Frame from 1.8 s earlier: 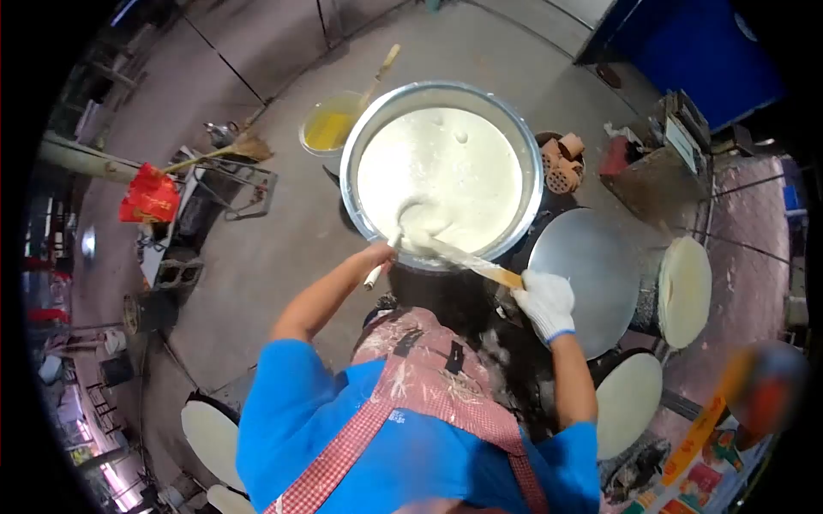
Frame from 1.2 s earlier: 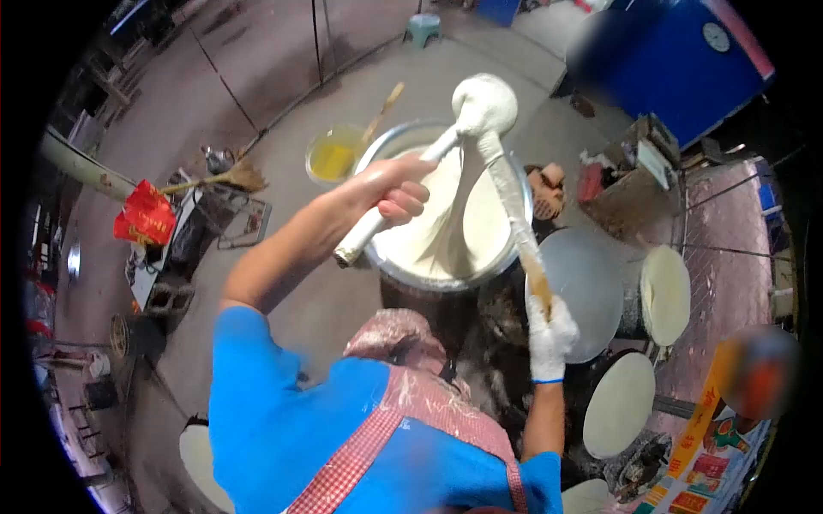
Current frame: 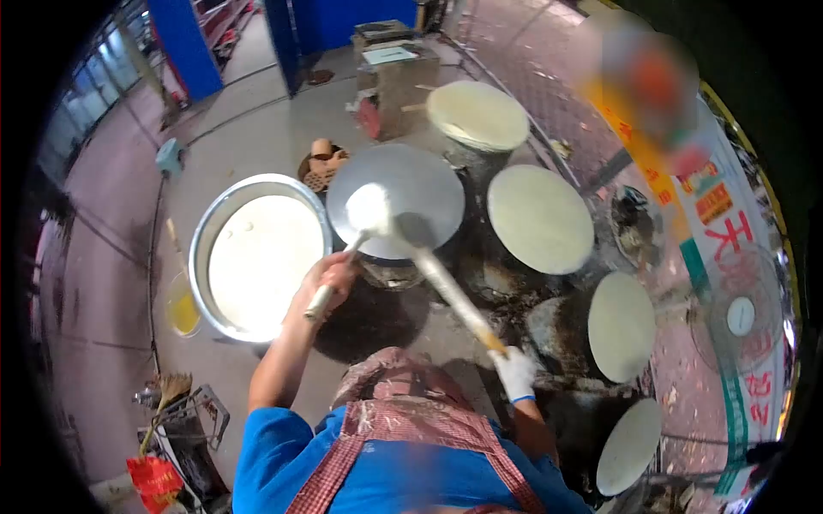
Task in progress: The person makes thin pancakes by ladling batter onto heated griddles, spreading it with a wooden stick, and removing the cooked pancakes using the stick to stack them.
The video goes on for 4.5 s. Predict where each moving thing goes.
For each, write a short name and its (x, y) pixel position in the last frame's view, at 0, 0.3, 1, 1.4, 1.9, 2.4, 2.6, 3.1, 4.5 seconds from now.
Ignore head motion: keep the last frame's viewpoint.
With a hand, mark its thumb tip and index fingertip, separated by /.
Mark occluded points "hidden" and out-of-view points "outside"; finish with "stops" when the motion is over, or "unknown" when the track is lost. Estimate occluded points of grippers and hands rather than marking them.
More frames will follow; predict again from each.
metal ladle with white handle: (352, 249) (390, 177) (342, 141) (303, 247) (299, 252) (297, 302) (296, 319) (295, 341) (253, 360)
flat wooden spreading stick: (457, 298) (440, 204) (411, 179) (382, 184) (440, 193) (391, 187) (424, 161) (391, 178) (388, 257)
left hand: (342, 253)/(349, 253) (394, 199)/(391, 187) (331, 185)/(330, 152) (297, 291)/(294, 263) (299, 302)/(289, 273) (314, 338)/(296, 319) (317, 350)/(298, 333) (317, 367)/(298, 355) (260, 390)/(252, 368)
right hand: (492, 352)/(503, 354) (469, 272)/(476, 248) (420, 214)/(422, 214) (402, 226)/(408, 224) (449, 212)/(444, 216) (439, 219)/(442, 224) (444, 180)/(447, 188) (429, 185)/(435, 191) (404, 308)/(412, 300)

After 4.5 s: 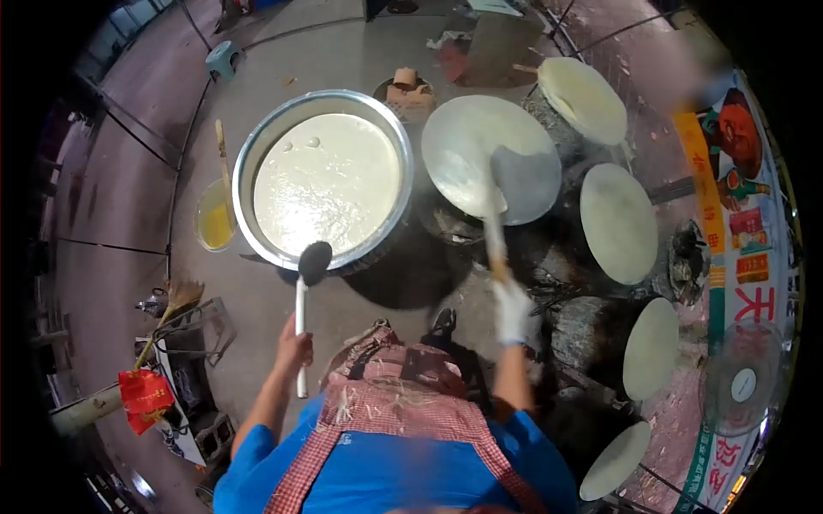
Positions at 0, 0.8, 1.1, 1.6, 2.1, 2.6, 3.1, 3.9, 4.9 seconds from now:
metal ladle with white handle: (302, 302) (311, 330) (335, 319) (374, 297) (380, 293) (344, 273) (406, 185) (451, 244) (598, 365)
flat wooden spreading stick: (492, 225) (502, 200) (547, 204) (511, 209) (510, 169) (549, 183) (542, 191) (507, 244) (615, 439)
left hand: (307, 339)/(298, 310) (307, 358)/(304, 377) (326, 342)/(320, 362) (371, 327)/(364, 330) (377, 323)/(371, 332) (338, 297)/(340, 297) (403, 204)/(393, 215) (442, 252)/(454, 254) (592, 365)/(592, 373)
right hand: (498, 284)/(503, 276) (495, 252)/(495, 253) (541, 248)/(541, 247) (531, 265)/(533, 265) (527, 213)/(525, 214) (551, 232)/(548, 229) (551, 239)/(555, 240) (507, 312)/(526, 305) (583, 460)/(576, 460)

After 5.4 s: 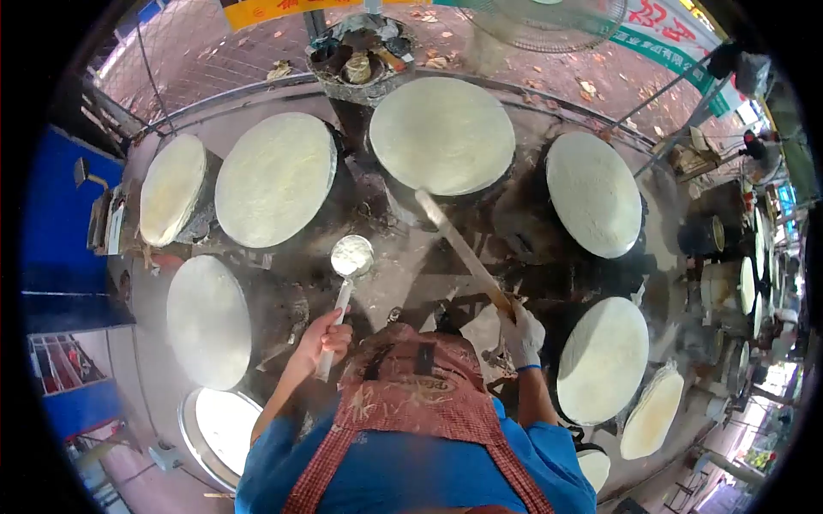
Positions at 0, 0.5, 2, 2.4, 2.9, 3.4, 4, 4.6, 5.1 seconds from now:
metal ladle with white handle: (343, 296) (363, 321) (304, 385) (269, 412) (243, 389) (233, 392) (279, 468) outside outside
flat wooden spreading stick: (463, 251) (405, 209) (248, 61) (107, 156) (162, 116) (166, 137) (234, 437) (214, 474) (181, 473)
thin round pancake: (442, 136) (442, 136) (390, 53) (190, 153) (153, 187) (171, 189) stops
left hand: (336, 311)/(350, 310) (358, 336)/(357, 359) (313, 403)/(315, 393) (281, 425)/(292, 441) (252, 401)/(249, 385) (246, 406)/(244, 391) (284, 469)/(282, 465) outside outside
right hand: (503, 314)/(514, 305) (476, 192)/(468, 174) (318, 2)/outside (117, 145)/(119, 139) (162, 144)/(165, 142) (181, 152)/(194, 143) (221, 413)/(218, 403) (229, 464)/(225, 453) (204, 460)/(209, 455)

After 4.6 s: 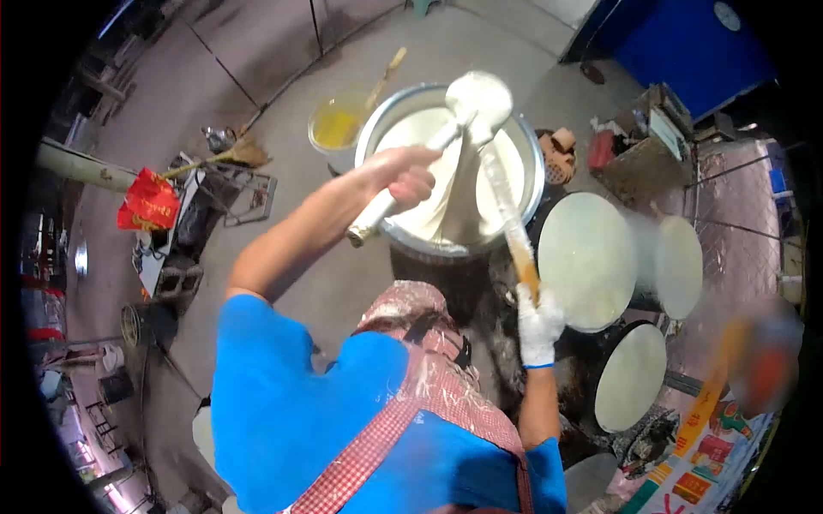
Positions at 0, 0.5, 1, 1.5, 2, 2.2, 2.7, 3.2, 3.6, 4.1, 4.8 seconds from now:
metal ladle with white handle: (435, 145) (473, 59) (572, 331) (600, 508) (602, 500) (628, 509) (598, 447) (595, 452) (569, 451) (567, 453) (553, 430)
flat wooden spreading stick: (509, 216) (542, 161) (550, 375) outside outside outside (588, 510) outside (588, 509) (578, 490) (589, 495)
left hand: (438, 154)/(424, 159) (451, 87)/(464, 80) (565, 328)/(564, 334) (591, 507)/(592, 505) (593, 494)/(606, 500) (616, 504)/(632, 505) (579, 446)/(596, 439) (576, 452)/(592, 446) (550, 457)/(563, 448) (548, 467)/(557, 452) (533, 441)/(544, 430)
right hand: (525, 286)/(536, 287) (545, 246)/(540, 249) (524, 421)/(518, 420) outside outside outside (562, 513)/(560, 512) outside outside outside/(545, 513) outside/(565, 513)

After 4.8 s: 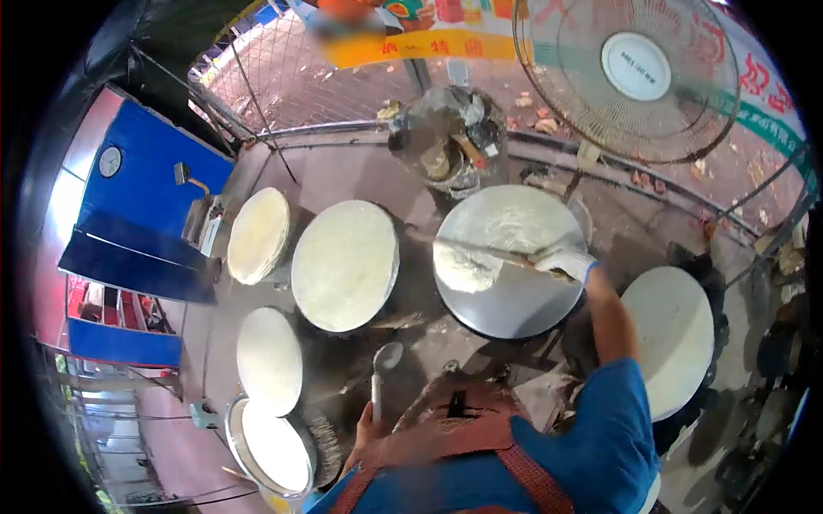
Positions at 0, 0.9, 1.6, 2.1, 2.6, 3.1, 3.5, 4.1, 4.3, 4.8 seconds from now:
metal ladle with white handle: (377, 389) (348, 400) (319, 427) (354, 414) (381, 411) (376, 407) (356, 390) (414, 319) (459, 311) (406, 387)
flat wooden spreading stick: (495, 253) (506, 359) (500, 352) (521, 344) (510, 333) (512, 307) (526, 325) (548, 325) (531, 334) (496, 345)
left hand: (381, 420)/(375, 402) (345, 429)/(347, 409) (311, 453)/(325, 436) (343, 436)/(356, 426) (374, 437)/(380, 428) (368, 431)/(368, 428) (350, 416)/(357, 405) (420, 337)/(408, 338) (466, 327)/(462, 318) (395, 391)/(396, 401)
right hand: (543, 270)/(545, 270) (508, 423)/(512, 413) (498, 402)/(509, 395) (515, 372)/(519, 368) (522, 398)/(529, 387) (525, 346)/(531, 338) (529, 370)/(534, 361) (555, 368)/(564, 362) (528, 379)/(536, 375) (482, 434)/(494, 430)

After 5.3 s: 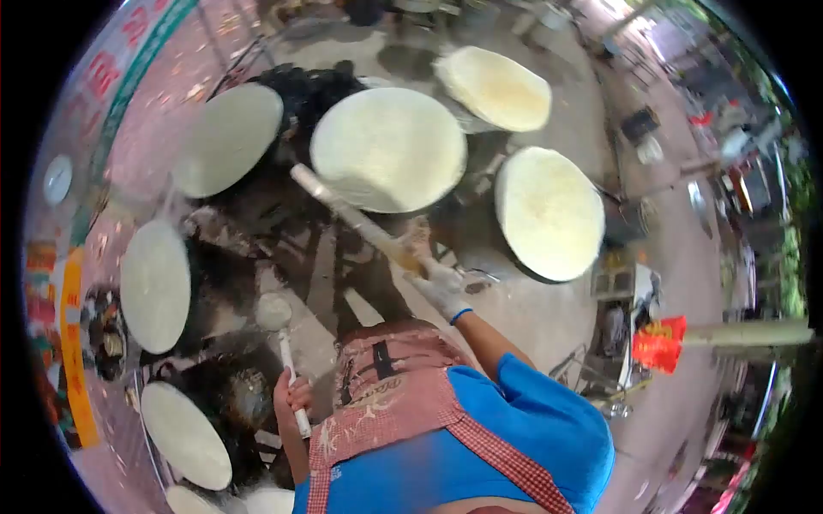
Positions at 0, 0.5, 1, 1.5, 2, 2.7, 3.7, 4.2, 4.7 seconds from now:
metal ladle with white handle: (285, 356) (347, 297) (304, 287) (333, 264) (345, 267) (348, 390) (491, 508) outside outside
flat wooden spreading stick: (358, 221) (492, 157) (595, 87) (583, 97) (576, 104) (342, 115) (475, 501) outside outside
thin round pancake: (550, 213) (550, 213) (622, 177) (532, 40) (497, 86) stops
left hand: (284, 368)/(294, 375) (334, 317)/(354, 312) (297, 301)/(292, 320) (329, 281)/(337, 291) (341, 283)/(354, 269) (366, 401)/(366, 390) (492, 507)/(500, 506) outside outside
right hand: (410, 276)/(420, 258) (514, 218)/(524, 215) (650, 156)/(652, 152) (601, 36)/(607, 44) (539, 115)/(536, 118) (406, 143)/(407, 147) (480, 493)/(468, 487) outside (494, 508)/(487, 501)

